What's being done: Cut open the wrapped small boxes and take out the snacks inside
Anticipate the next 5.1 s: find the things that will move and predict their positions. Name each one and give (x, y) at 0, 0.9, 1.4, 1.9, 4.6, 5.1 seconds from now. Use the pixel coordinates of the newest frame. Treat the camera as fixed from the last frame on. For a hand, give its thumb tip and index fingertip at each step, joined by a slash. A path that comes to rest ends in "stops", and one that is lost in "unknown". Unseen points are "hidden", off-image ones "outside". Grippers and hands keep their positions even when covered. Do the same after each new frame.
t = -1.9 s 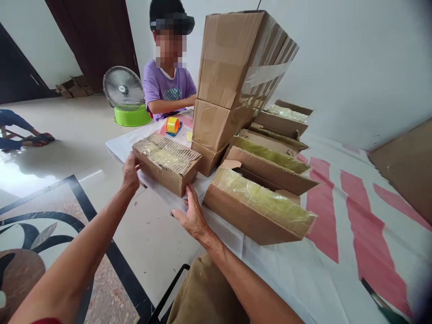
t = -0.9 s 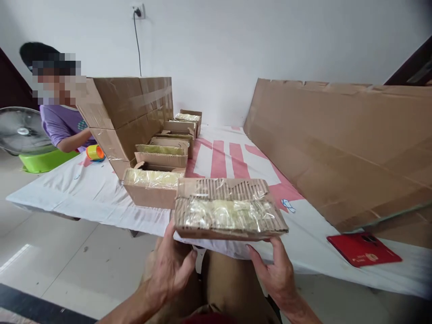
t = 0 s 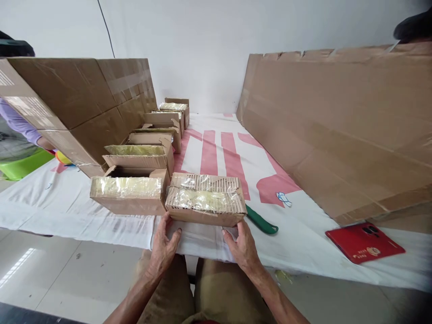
small cardboard box with torn corrugated top: (205, 200) (210, 205) (212, 205) (218, 207) (215, 209) (214, 208)
green-handled knife: (261, 221) (261, 221) (262, 212) (241, 202) hidden (236, 203)
left hand: (178, 228)/(170, 212) (178, 233)/(169, 214) (182, 198)/(178, 186) (188, 203)/(188, 191) (185, 210)/(182, 189) (185, 210)/(181, 189)
right hand: (226, 228)/(229, 218) (257, 230)/(253, 218) (271, 220)/(264, 212) (252, 207)/(239, 199) unknown

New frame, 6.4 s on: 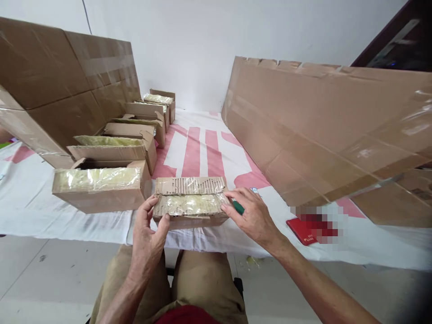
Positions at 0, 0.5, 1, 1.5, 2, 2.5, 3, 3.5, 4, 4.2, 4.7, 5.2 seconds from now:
green-handled knife: (238, 207) (244, 220) stops
left hand: (165, 212)/(157, 199) (167, 209)/(156, 196) (159, 213)/(158, 209) (164, 218)/(160, 218) (165, 216)/(161, 217) (162, 215)/(160, 215) (157, 218)/(158, 211) (157, 228)/(163, 215) (166, 222)/(170, 216) (164, 220)/(172, 211) (165, 220)/(172, 214) (168, 213)/(171, 221)
right hand: (225, 202)/(223, 197) (225, 204)/(221, 202) (235, 210)/(234, 201) (224, 213)/(212, 216) (204, 187)/(200, 178) (191, 240)/(176, 220) (170, 243)/(164, 232) (172, 217)/(171, 221) (184, 233)/(172, 216) (197, 224)/(176, 216) (175, 204)/(183, 218) (182, 237)/(174, 232)

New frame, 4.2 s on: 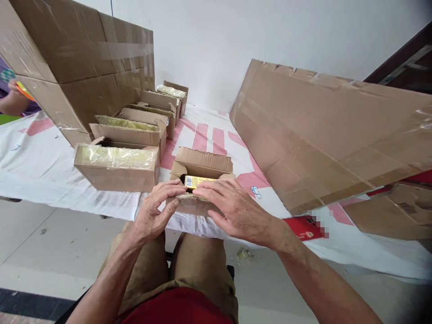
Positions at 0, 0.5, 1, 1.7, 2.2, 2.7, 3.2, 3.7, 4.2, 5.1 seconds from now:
small cardboard box with torn corrugated top: (201, 182) (203, 183) (202, 181) (204, 181) (205, 184) (209, 180) (211, 165) (207, 160) stops
yellow snack carton: (199, 182) (199, 182) (199, 182) (199, 182) (201, 185) (235, 133) (266, 162) (208, 196) (160, 202) (124, 189)
left hand: (179, 200)/(187, 192) (180, 201)/(187, 195) (185, 193)/(186, 201) (182, 208)/(189, 203) (181, 207)/(191, 204) (188, 196)/(200, 194) (198, 177)/(210, 157) (176, 212)/(177, 186) (125, 222)/(129, 196) (102, 200)/(92, 188)
right hand: (210, 206)/(192, 196) (193, 186)/(198, 199) (199, 213)/(192, 208) (194, 206)/(190, 207) (211, 191)/(205, 186) (252, 139)/(255, 119) (287, 162)/(288, 143) (233, 210)/(226, 166) (186, 217)/(183, 192) (157, 199)/(160, 183)

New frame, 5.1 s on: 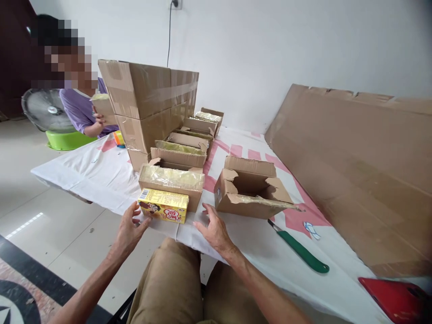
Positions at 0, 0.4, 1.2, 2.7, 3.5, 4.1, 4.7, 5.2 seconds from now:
small cardboard box with torn corrugated top: (253, 190) (253, 190) (253, 190) (253, 190) (262, 191) (173, 185) (169, 178) (172, 176)
yellow snack carton: (163, 205) (163, 204) (175, 171) (175, 171) (175, 171) hidden hidden hidden
left hand: (150, 215)/(140, 201) (158, 208)/(149, 202) (148, 214)/(134, 204) (181, 190)/(176, 183) (242, 189)/(228, 177) (142, 183)/(131, 174) (158, 199)/(144, 186) (171, 201)/(157, 188)
right hand: (195, 222)/(198, 205) (182, 221)/(186, 201) (186, 222)/(184, 207) (195, 241)/(188, 229) (288, 197)/(284, 189) (195, 217)/(203, 190) (187, 223)/(190, 200) (186, 224)/(188, 200)

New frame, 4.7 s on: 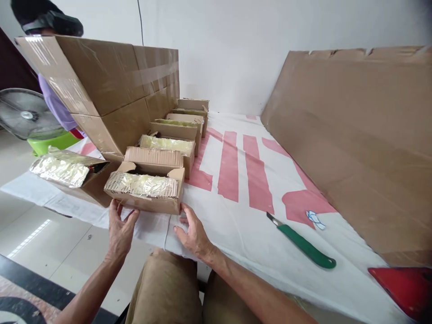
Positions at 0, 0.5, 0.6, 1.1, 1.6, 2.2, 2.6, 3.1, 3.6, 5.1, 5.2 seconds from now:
green-handled knife: (302, 243) (302, 243) (302, 243) (302, 243) (302, 243) (302, 243) (302, 243) (302, 243) (294, 237) (238, 211) (233, 211)
small cardboard box with yellowish taped top: (71, 176) (71, 176) (71, 176) (71, 176) (76, 174) (36, 285) (233, 242) (241, 224) (251, 224) (233, 222) (232, 221)
left hand: (139, 207)/(123, 193) (156, 207)/(140, 193) (155, 206)/(141, 191) (81, 217)/(78, 209) (39, 171)/(47, 176) outside/(14, 298) (186, 279)/(176, 232) (192, 225)/(183, 206) (207, 214)/(202, 196) (213, 214)/(207, 191) (212, 214)/(207, 192)
right hand: (176, 228)/(178, 203) (175, 230)/(176, 203) (176, 229)/(176, 204) (169, 238)/(161, 236) (93, 211)/(100, 180) (138, 316)/(130, 265) (273, 287)/(289, 260) (295, 258)/(286, 241) (300, 244)/(290, 231) (246, 216)/(241, 211) (244, 217)/(241, 213)

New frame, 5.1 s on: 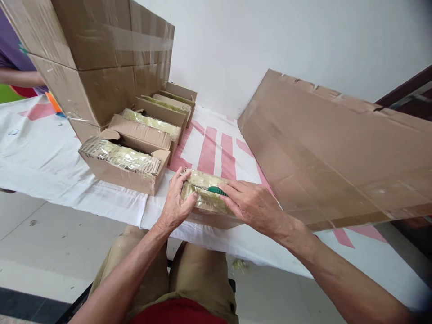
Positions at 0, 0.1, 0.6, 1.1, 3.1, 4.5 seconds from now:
green-handled knife: (216, 190) (213, 189) (218, 191) (222, 188) hidden (266, 232)
small cardboard box with yellowish taped top: (211, 199) (210, 198) (211, 199) (215, 201) (214, 201) (218, 206)
left hand: (194, 192)/(190, 173) (193, 193)/(191, 173) (190, 193)/(191, 177) (191, 193)/(189, 175) (188, 193)/(185, 176) (190, 217)/(183, 217)
right hand: (222, 194)/(218, 190) (220, 194)/(218, 192) (243, 197)/(233, 199) (231, 191)/(230, 194) unknown

